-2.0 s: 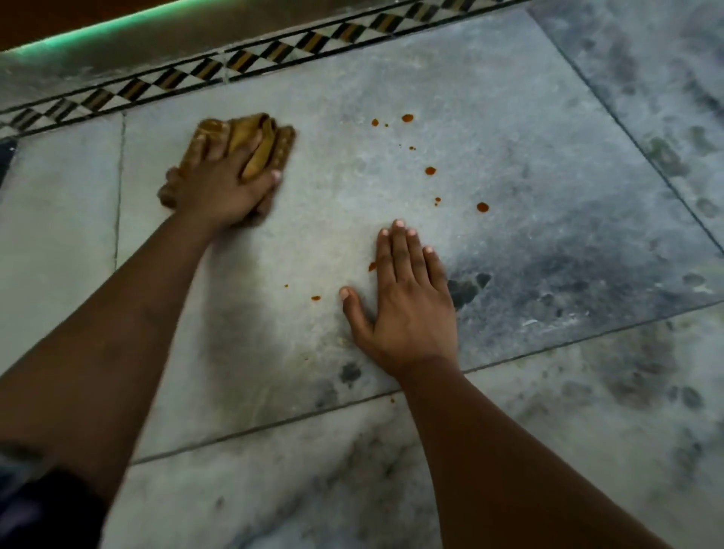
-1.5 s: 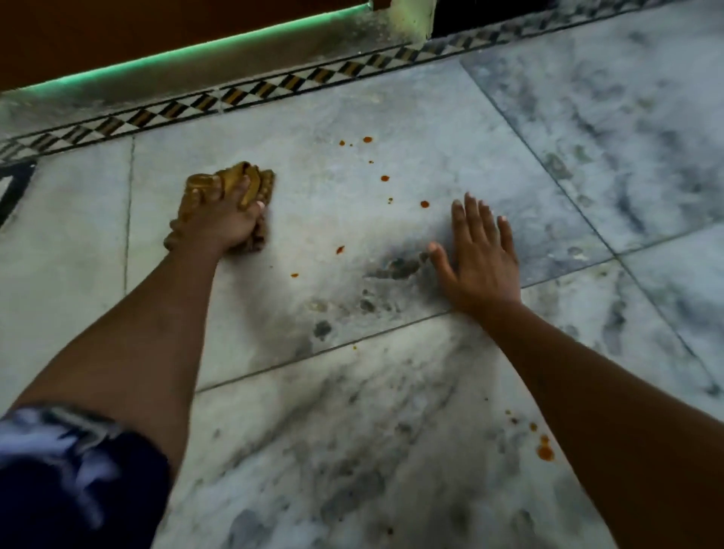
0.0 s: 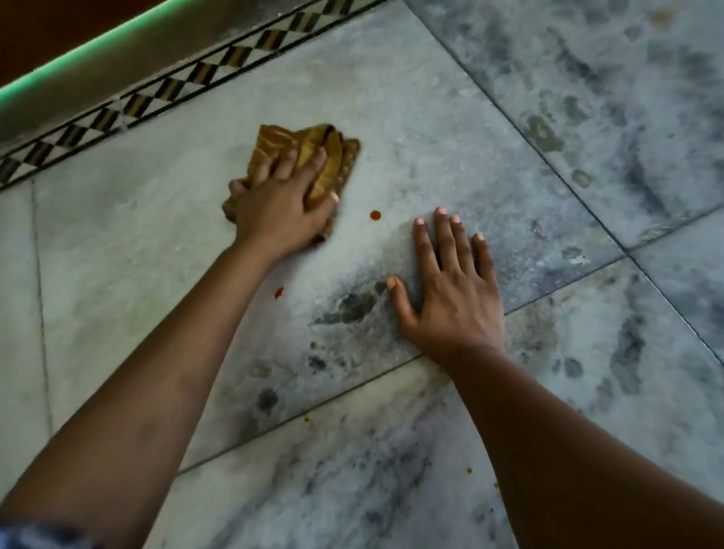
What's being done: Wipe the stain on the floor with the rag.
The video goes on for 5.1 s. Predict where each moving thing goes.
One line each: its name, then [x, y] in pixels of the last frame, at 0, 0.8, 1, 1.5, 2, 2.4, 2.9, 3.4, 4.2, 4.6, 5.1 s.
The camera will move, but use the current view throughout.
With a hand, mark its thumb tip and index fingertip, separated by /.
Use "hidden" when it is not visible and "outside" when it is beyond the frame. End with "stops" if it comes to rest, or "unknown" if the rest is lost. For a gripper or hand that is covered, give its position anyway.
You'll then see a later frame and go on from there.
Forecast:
mustard-brown patterned rag: [296, 175] [322, 168] [356, 213] [311, 260] [246, 370] [203, 321] [116, 340] [210, 277] [143, 310] [118, 474] outside
left hand: [337, 190]/[321, 148] [360, 169]/[345, 131] [390, 220]/[385, 171] [346, 267]/[342, 215] [288, 371]/[274, 313] [247, 309]/[220, 267] [144, 324]/[111, 295] [250, 272]/[221, 229] [179, 294]/[139, 252] [103, 465]/[94, 422] outside
right hand: [393, 274]/[425, 215] [395, 273]/[433, 211] [391, 274]/[431, 212] [393, 276]/[428, 212] [351, 323]/[386, 257] [343, 329]/[376, 261] [342, 326]/[376, 261] [344, 327]/[378, 264] [344, 331]/[375, 260] [347, 356]/[378, 294] outside/[334, 504]

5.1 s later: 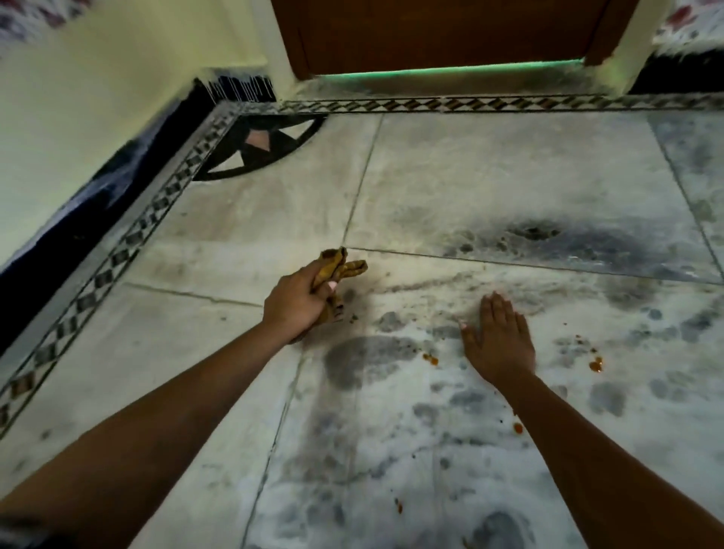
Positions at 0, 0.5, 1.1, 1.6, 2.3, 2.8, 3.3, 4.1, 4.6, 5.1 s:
mustard-brown patterned rag: [331, 280] [364, 297] [387, 305] [434, 271] [439, 299] [436, 348] [453, 362] [463, 321] [538, 339] [560, 367]
left hand: [334, 276]/[330, 252] [396, 314]/[384, 278] [416, 325]/[408, 287] [462, 283]/[455, 250] [446, 325]/[462, 291] [462, 385]/[465, 338] [479, 398]/[478, 349] [482, 338]/[476, 305] [550, 359]/[546, 325] [574, 401]/[577, 359]
right hand: [466, 323]/[489, 293] [470, 332]/[490, 301] [477, 338]/[490, 300] [488, 334]/[513, 299] [492, 334]/[516, 296] [490, 350]/[512, 311] [522, 387]/[539, 342] [639, 441]/[675, 404] [652, 427]/[695, 395] [649, 427]/[691, 394]

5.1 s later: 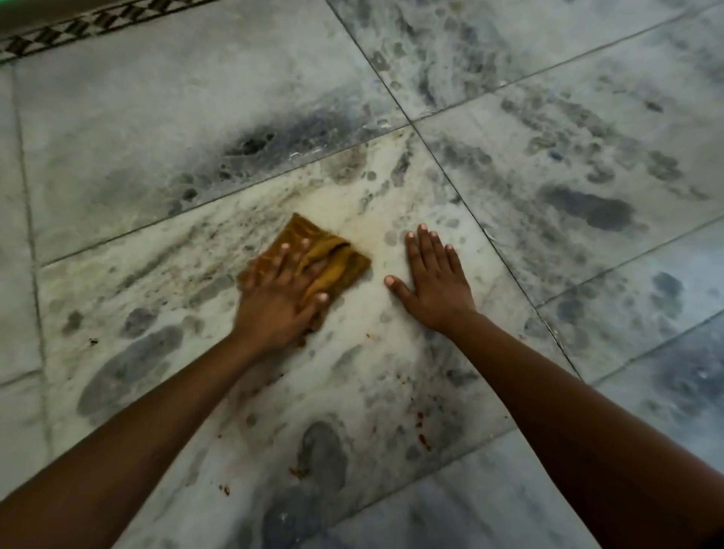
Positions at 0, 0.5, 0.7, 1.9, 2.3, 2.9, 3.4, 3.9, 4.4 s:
mustard-brown patterned rag: [308, 268] [336, 265] [293, 257] [257, 334] [314, 359] [256, 366] [236, 398] [235, 470] outside
left hand: [325, 292]/[323, 251] [365, 279]/[350, 244] [311, 260]/[289, 230] [288, 323]/[265, 291] [349, 350]/[328, 311] [292, 348]/[260, 318] [273, 377]/[239, 349] [275, 449]/[232, 422] [200, 522]/[142, 517]
right hand: [390, 276]/[412, 229] [390, 277]/[411, 230] [399, 279]/[414, 231] [370, 316]/[373, 266] [366, 316]/[369, 268] [308, 344]/[312, 288] [303, 352]/[306, 291] [262, 379]/[264, 317] [245, 381]/[246, 322]

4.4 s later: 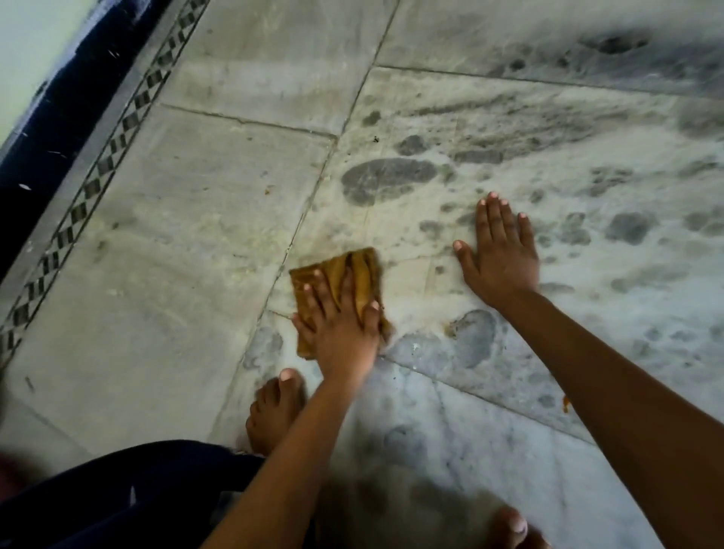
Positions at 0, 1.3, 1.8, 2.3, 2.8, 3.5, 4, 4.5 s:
mustard-brown patterned rag: [339, 300] [408, 274] [441, 301] [511, 352] [615, 318] [582, 387] [573, 303] [565, 217]
left hand: [373, 299]/[341, 268] [416, 279]/[429, 242] [442, 327]/[464, 294] [515, 403]/[553, 373] [640, 376]/[663, 335] [600, 445]/[630, 399] [614, 345]/[619, 290] [605, 236]/[610, 194]
right hand: [459, 240]/[486, 200] [561, 260]/[610, 227] [598, 299]/[645, 264] [681, 370]/outside [697, 381]/outside [718, 413]/outside stops

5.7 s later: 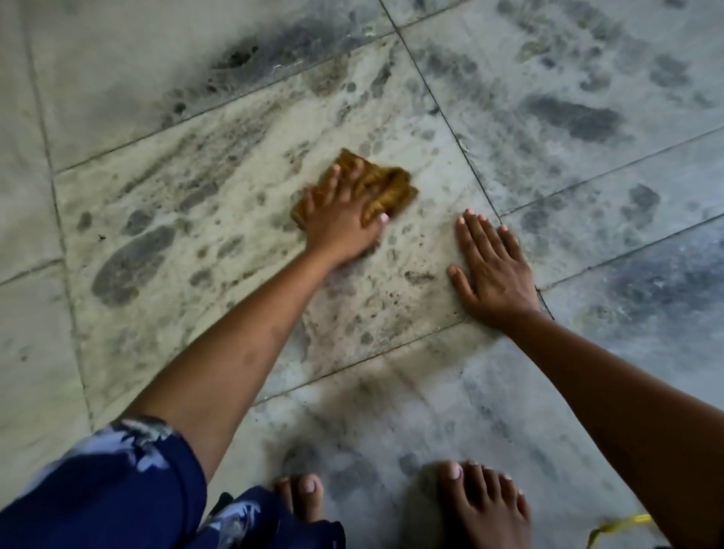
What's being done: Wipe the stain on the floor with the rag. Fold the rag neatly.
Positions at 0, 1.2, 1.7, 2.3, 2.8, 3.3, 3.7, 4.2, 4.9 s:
mustard-brown patterned rag: [360, 197] [294, 272] [256, 232] [132, 98] hidden hidden hidden hidden hidden
left hand: [385, 214]/[378, 179] [257, 245]/[290, 245] [196, 193]/[245, 183] [57, 59]/[112, 40] unknown
right hand: [450, 263]/[461, 218] [415, 224]/[432, 184] [348, 181]/[363, 134] [165, 15]/outside unknown

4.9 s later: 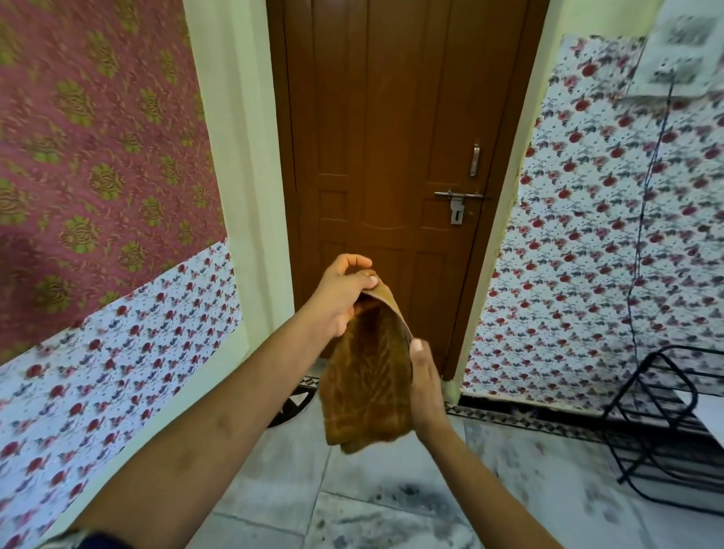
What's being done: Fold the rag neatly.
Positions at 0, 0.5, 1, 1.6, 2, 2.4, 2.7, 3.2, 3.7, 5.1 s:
mustard-brown patterned rag: [365, 374] [391, 400] [398, 401] [401, 416] [392, 418] [398, 428] [393, 396] [370, 375] [366, 338] [377, 326]
left hand: [375, 281]/[374, 265] [398, 337]/[385, 308] [392, 343]/[397, 348] [323, 292]/[329, 290] [396, 329]/[401, 327] [414, 345]/[409, 333] [389, 313]/[394, 312] [323, 267]/[334, 265] [298, 242]/[308, 239] [298, 266]/[317, 263]
right hand: [410, 341]/[392, 348] [400, 333]/[394, 341] [411, 363]/[399, 357] [439, 338]/[438, 342] [399, 340]/[401, 337] [412, 338]/[410, 334] [403, 353]/[412, 339] [434, 366]/[435, 349] [450, 320]/[437, 326] [458, 270]/[454, 263]

